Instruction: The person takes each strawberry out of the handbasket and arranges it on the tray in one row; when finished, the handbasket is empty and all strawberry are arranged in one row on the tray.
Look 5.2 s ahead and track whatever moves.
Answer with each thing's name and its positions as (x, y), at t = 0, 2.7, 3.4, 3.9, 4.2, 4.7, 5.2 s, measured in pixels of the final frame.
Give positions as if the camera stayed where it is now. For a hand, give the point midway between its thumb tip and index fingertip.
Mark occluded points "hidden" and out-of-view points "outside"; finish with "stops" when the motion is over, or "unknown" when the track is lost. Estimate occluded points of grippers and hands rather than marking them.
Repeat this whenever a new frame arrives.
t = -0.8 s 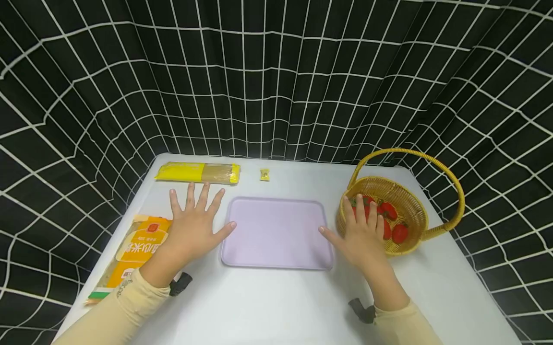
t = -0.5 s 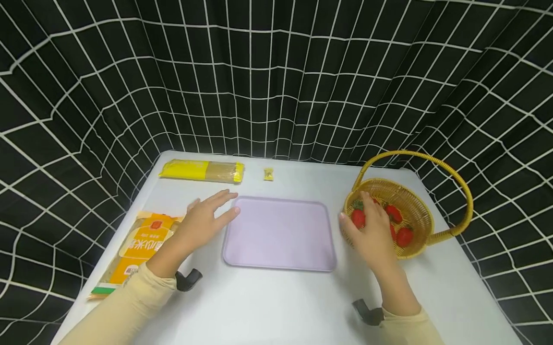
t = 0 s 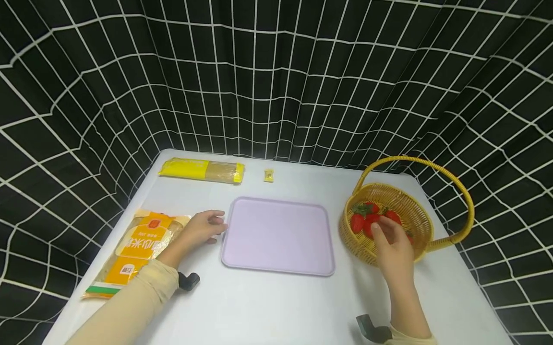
red strawberry: (392, 218) hidden (388, 215) (393, 203) (372, 196) (275, 205) (242, 207)

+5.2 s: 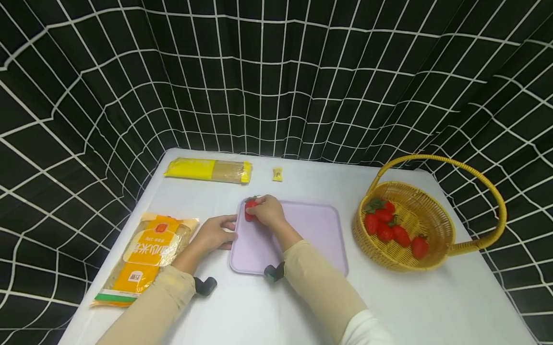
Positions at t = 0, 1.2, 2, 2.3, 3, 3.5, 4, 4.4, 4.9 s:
red strawberry: (388, 207) (388, 207) (388, 207) (388, 207) (388, 207) (385, 202) (400, 196) (398, 199) (381, 203)
right hand: (258, 208) (310, 186) (413, 199) (410, 207) (389, 202) (385, 202) (402, 196) (404, 195) (386, 196)

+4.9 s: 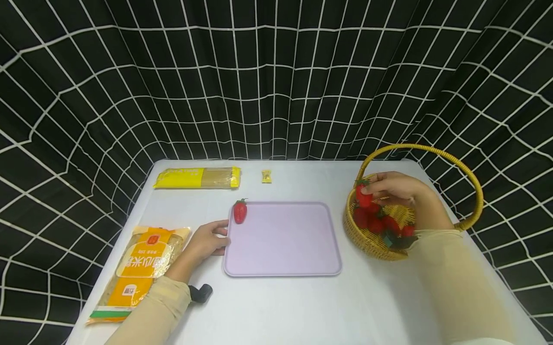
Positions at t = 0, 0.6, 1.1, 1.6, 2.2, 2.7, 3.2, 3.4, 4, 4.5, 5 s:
red strawberry: (364, 196) (288, 206) (259, 210) (255, 211) stops
right hand: (369, 188) (295, 200) (266, 206) (261, 208) (261, 208) (260, 207) (273, 196) (292, 191) (368, 187) (390, 205) (383, 212)

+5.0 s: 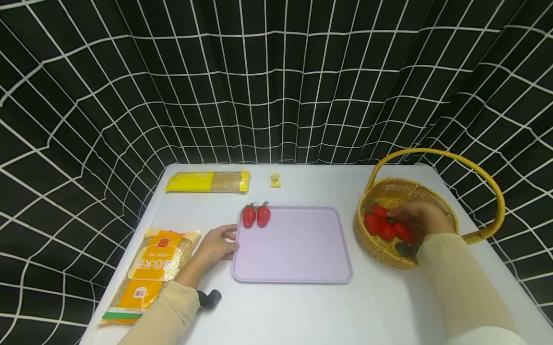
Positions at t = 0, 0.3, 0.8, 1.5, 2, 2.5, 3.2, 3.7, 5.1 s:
red strawberry: (379, 212) (379, 212) (373, 208) (372, 206) (384, 204) (377, 200) (299, 213) (277, 215) (277, 216)
right hand: (396, 218) (392, 202) (386, 208) (378, 204) (388, 202) (383, 198) (306, 209) (285, 212) (325, 203)

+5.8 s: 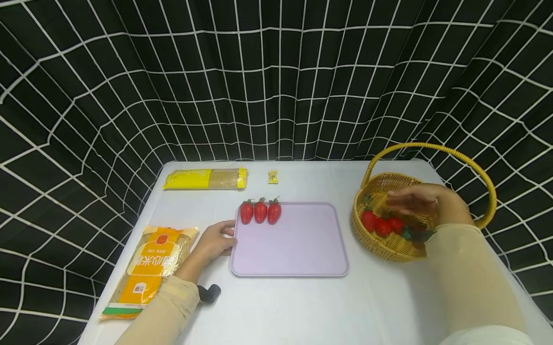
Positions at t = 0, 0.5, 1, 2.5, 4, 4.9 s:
red strawberry: (397, 225) (397, 225) (397, 225) (320, 207) (286, 213) (286, 213)
right hand: (395, 196) (409, 218) (399, 221) (326, 206) (301, 204) (393, 202)

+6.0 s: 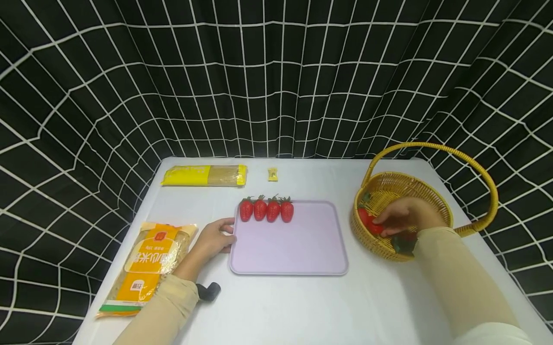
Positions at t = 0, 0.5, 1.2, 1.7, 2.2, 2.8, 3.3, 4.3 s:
red strawberry: (377, 226) (376, 226) (385, 203) (329, 201) (300, 212) stops
right hand: (382, 225) (378, 224) (391, 197) (334, 196) (308, 207) (311, 199) (382, 188) (367, 215)

